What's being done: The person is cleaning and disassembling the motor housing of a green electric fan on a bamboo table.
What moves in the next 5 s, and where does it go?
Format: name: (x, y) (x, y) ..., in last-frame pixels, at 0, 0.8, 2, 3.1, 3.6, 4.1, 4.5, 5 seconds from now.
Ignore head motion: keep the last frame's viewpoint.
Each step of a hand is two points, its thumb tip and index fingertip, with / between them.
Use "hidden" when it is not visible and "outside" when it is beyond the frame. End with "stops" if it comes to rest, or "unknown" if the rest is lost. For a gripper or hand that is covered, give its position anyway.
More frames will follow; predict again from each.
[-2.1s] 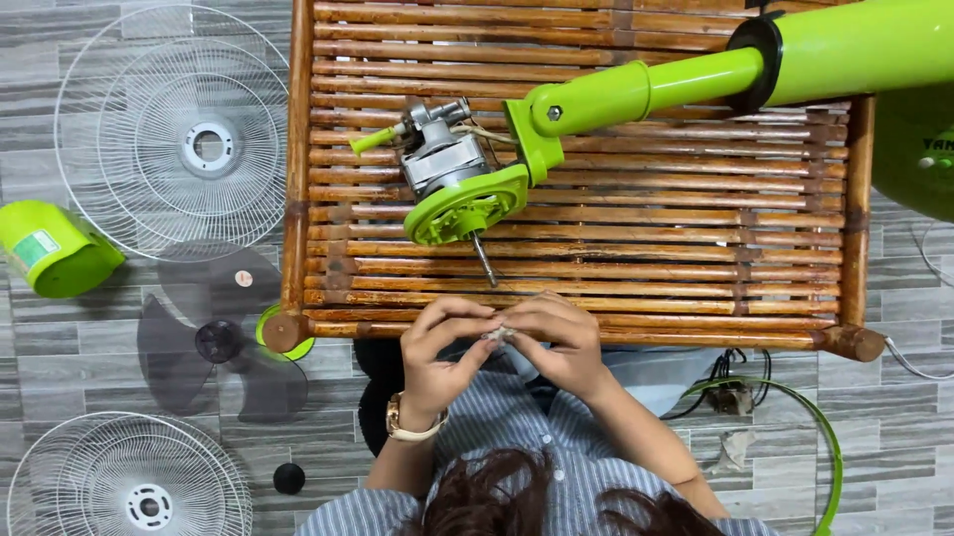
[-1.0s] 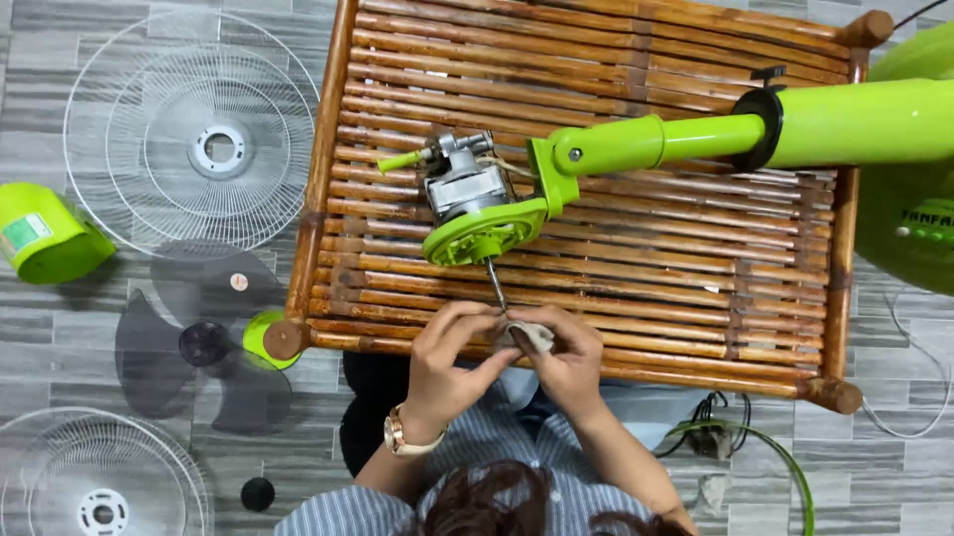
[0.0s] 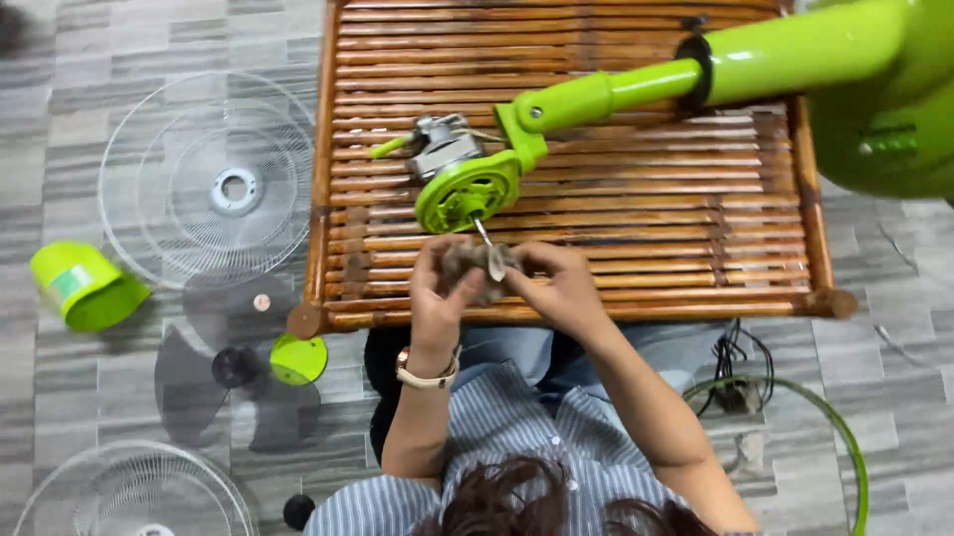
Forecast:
small gray cleaning cloth: (480, 268) (485, 254) (496, 243) (531, 333) (510, 294) (493, 310) (526, 320) (565, 243)
left hand: (482, 271)/(462, 245) (476, 252)/(476, 235) (488, 232)/(489, 233) (500, 330)/(504, 327) (487, 293)/(484, 290) (475, 298)/(479, 301) (432, 257)/(416, 240) (427, 246)/(432, 259)
right hand: (502, 273)/(505, 271) (497, 266)/(497, 245) (505, 263)/(490, 251) (559, 358)/(556, 340) (512, 293)/(516, 278) (498, 288)/(516, 289) (527, 302)/(550, 304) (570, 251)/(577, 236)

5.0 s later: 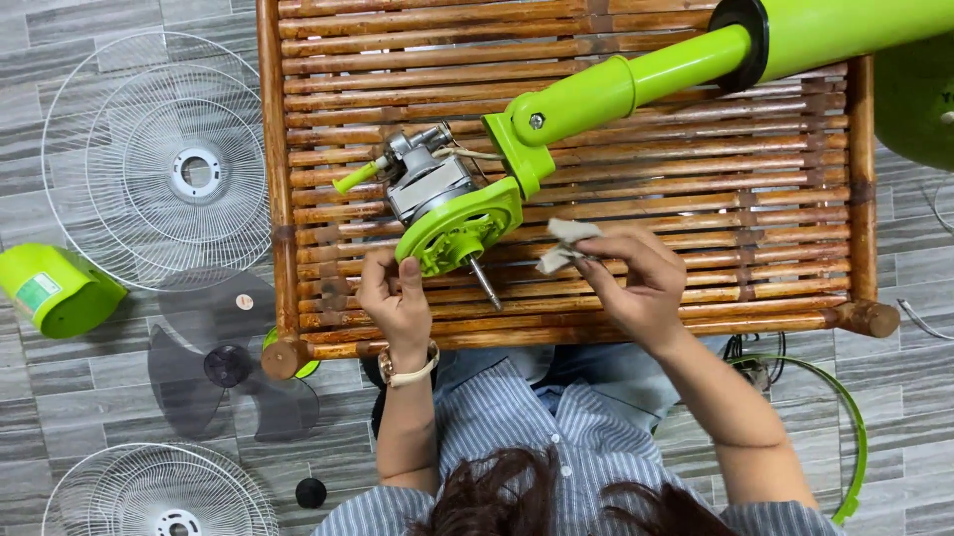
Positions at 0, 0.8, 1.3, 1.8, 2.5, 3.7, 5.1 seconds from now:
small gray cleaning cloth: (566, 246) (873, 74) (874, 98) (857, 132) (833, 182) hidden (719, 156)
green stand fan body: (678, 65) (682, 57) (703, 66) (743, 112) (731, 138) (685, 158) (664, 146)
left hand: (405, 252)/(415, 261) (422, 277)/(419, 279) (461, 308)/(446, 308) (525, 393)/(490, 375) (382, 285)/(371, 293) (370, 229)/(383, 246) (349, 197)/(368, 209)
right hand: (573, 254)/(582, 238) (895, 75)/(920, 33) (884, 104)/(890, 71) (888, 28)/(812, 5) (875, 93)/(834, 111) (813, 99)/(814, 134) (678, 140)/(690, 101)

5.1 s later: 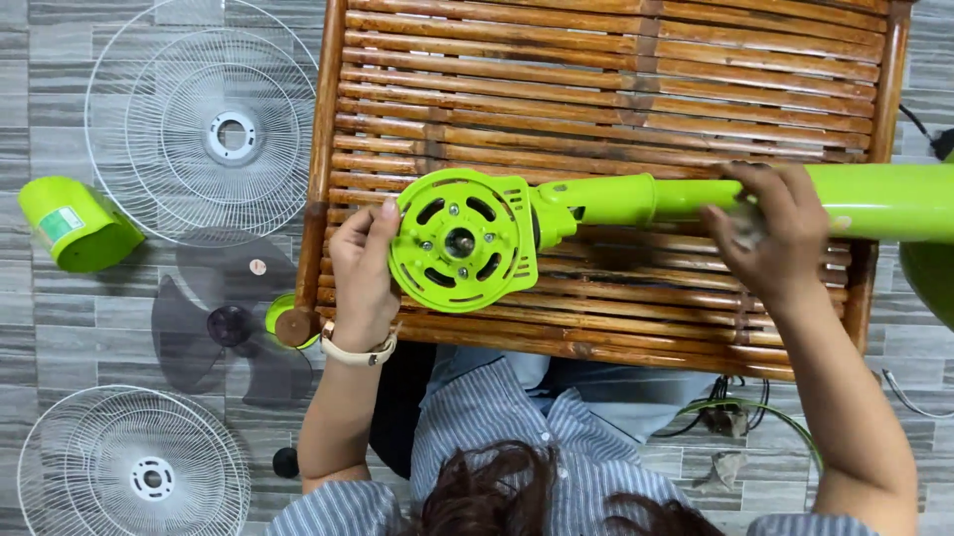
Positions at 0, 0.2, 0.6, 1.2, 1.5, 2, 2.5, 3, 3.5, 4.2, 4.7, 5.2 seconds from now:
small gray cleaning cloth: (745, 226) (687, 176) (708, 157) (555, 292) (536, 289) (537, 298) (546, 280) (541, 284) (567, 304) (576, 312) (566, 315) (538, 316)
green stand fan body: (693, 198) (700, 205) (715, 211) (715, 215) (710, 211) (707, 210) (713, 212) (710, 215) (701, 207) (711, 201) stops
left hand: (388, 212)/(404, 225) (396, 208)/(404, 239) (496, 325)/(425, 262) (463, 259)/(410, 237) (460, 258)/(412, 237) (466, 258)/(417, 238) (469, 258)/(419, 238) (465, 261)/(424, 248) (444, 297)/(414, 301) (444, 288)/(409, 289) (448, 290)/(412, 293) (469, 294)/(430, 297)
right hand: (708, 202)/(727, 169) (669, 171)/(666, 128) (692, 141)/(695, 121) (554, 300)/(546, 276) (550, 304)/(538, 296) (545, 305)/(549, 304) (547, 291)/(547, 283) (546, 307)/(539, 300) (599, 308)/(576, 307) (563, 320)/(547, 306) (573, 305)/(554, 304) (557, 291)/(548, 301)

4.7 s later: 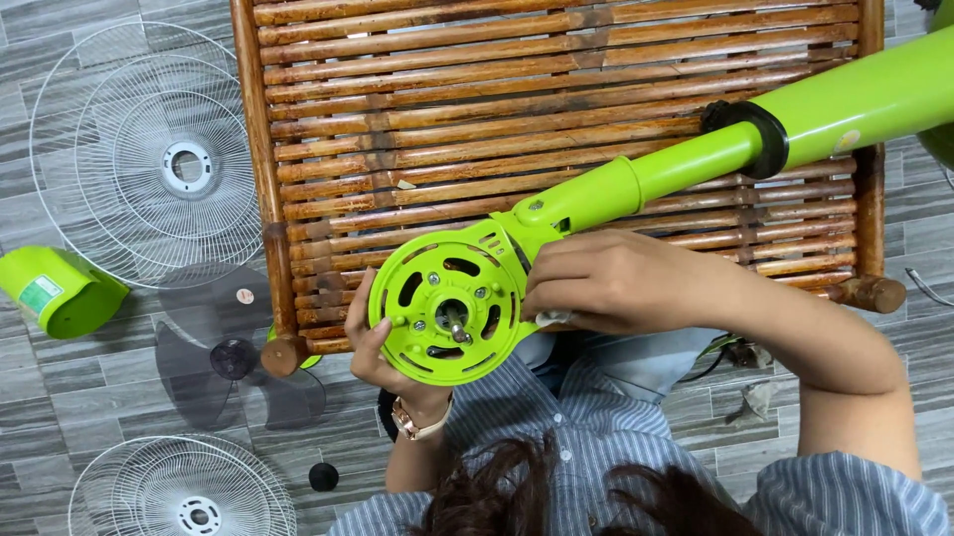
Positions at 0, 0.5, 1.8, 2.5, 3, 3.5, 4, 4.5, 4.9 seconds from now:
small gray cleaning cloth: (549, 319) (519, 325) hidden (527, 314) (517, 320) (523, 349) hidden hidden hidden
green stand fan body: (687, 162) (688, 163) (689, 167) (693, 169) (689, 160) (683, 185) (680, 245) (694, 219) (691, 212)
left hand: (422, 311)/(383, 324) (447, 308)/(403, 322) (450, 298)/(387, 316) (455, 296)/(383, 316) (462, 293)/(385, 310) (468, 282)/(382, 297) (488, 343)/(399, 344) (519, 321)/(504, 295) (528, 312)/(513, 301)
right hand: (554, 307)/(534, 308) (534, 294)/(526, 308) (523, 315)/(529, 322) (538, 328)/(537, 318) (532, 293)/(525, 296) (519, 324)/(527, 323) (525, 309)/(529, 306) (534, 323)/(533, 311) (532, 327)/(532, 316)

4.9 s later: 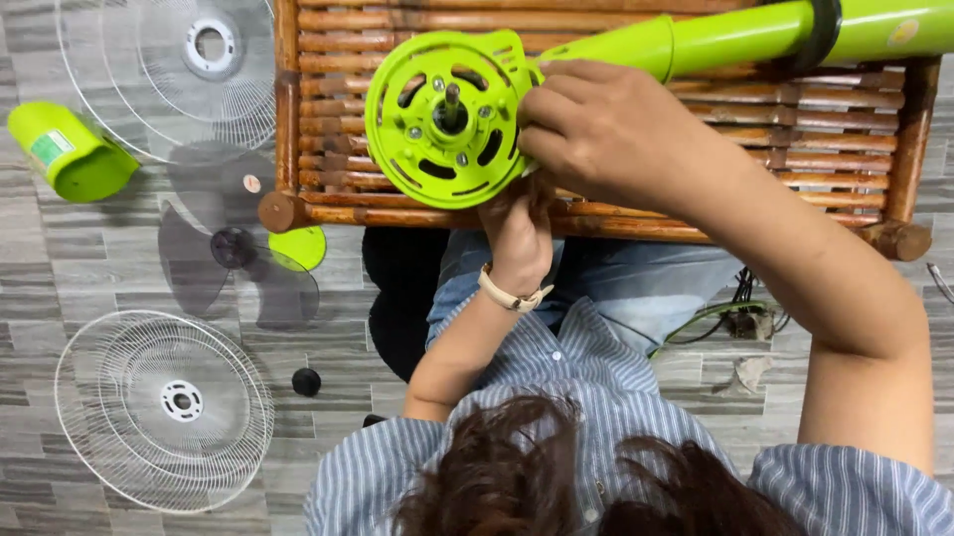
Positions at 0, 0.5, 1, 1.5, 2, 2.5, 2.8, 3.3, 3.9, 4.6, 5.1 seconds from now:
small gray cleaning cloth: hidden hidden hidden hidden hidden hidden hidden hidden (539, 178) (528, 180) (523, 194)
green stand fan body: (730, 36) (725, 31) (726, 29) (737, 31) (743, 33) (737, 31) (738, 25) (742, 25) (741, 21) outside outside
left hand: (536, 185)/(522, 167) (522, 173)/(510, 207) (511, 176)/(500, 212) (505, 172)/(497, 197) (516, 192)/(503, 229) (501, 189)/(495, 231) (491, 179)/(490, 219) (506, 179)/(495, 217) (512, 203)/(508, 228) (517, 211)/(525, 231) (522, 238)/(527, 248)
right hand: (541, 153)/(543, 137) (514, 132)/(522, 138) (507, 125)/(529, 135) (521, 142)/(534, 139) (530, 136)/(526, 148) (529, 140)/(531, 149) (526, 133)/(537, 144) (534, 138)/(529, 135) (549, 149)/(494, 112) (546, 171)/(497, 78) (543, 182)/(494, 89)

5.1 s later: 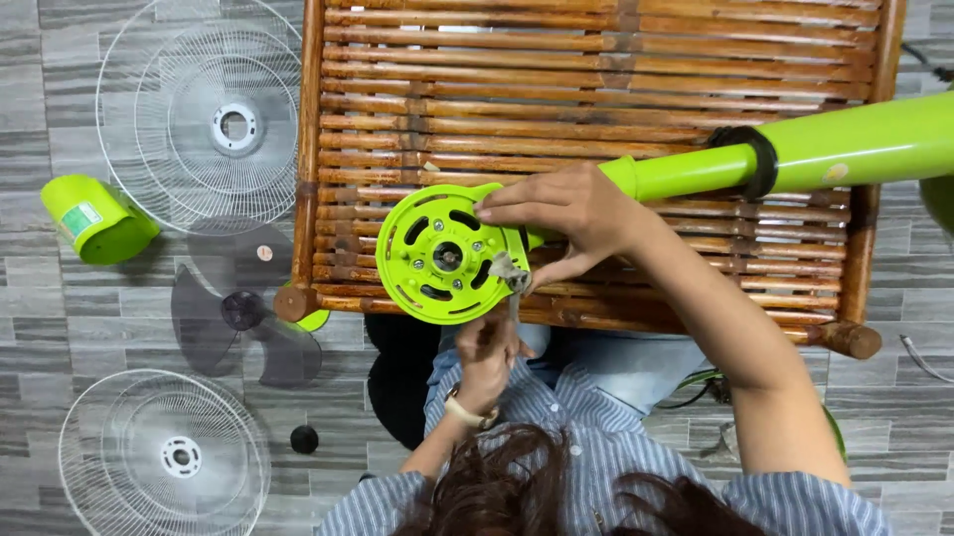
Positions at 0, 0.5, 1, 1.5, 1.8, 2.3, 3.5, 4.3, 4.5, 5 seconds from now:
small gray cleaning cloth: (510, 278) (506, 264) (558, 305) (437, 301) (440, 281) (449, 253) (507, 174) (571, 198) (573, 227) (574, 237)
green stand fan body: (684, 173) (687, 184) (688, 179) (690, 174) (684, 159) (681, 143) (678, 147) (687, 156) (676, 151) (671, 154)
left hand: (508, 317)/(512, 326) (518, 283)/(533, 301) (536, 321)/(526, 331) (466, 323)/(463, 299) (480, 277)/(462, 272) (464, 243)/(458, 240) (494, 261)/(480, 248) (470, 335)/(474, 325) (501, 286)/(510, 288) (495, 261)/(488, 275)
right hand: (522, 292)/(483, 218) (520, 290)/(483, 220) (515, 283)/(480, 213) (510, 275)/(482, 204) (512, 271)/(485, 202) (513, 259)/(485, 196) (519, 210)/(518, 193) (500, 242)/(498, 239) (492, 235)/(495, 233) (493, 230)/(493, 232)

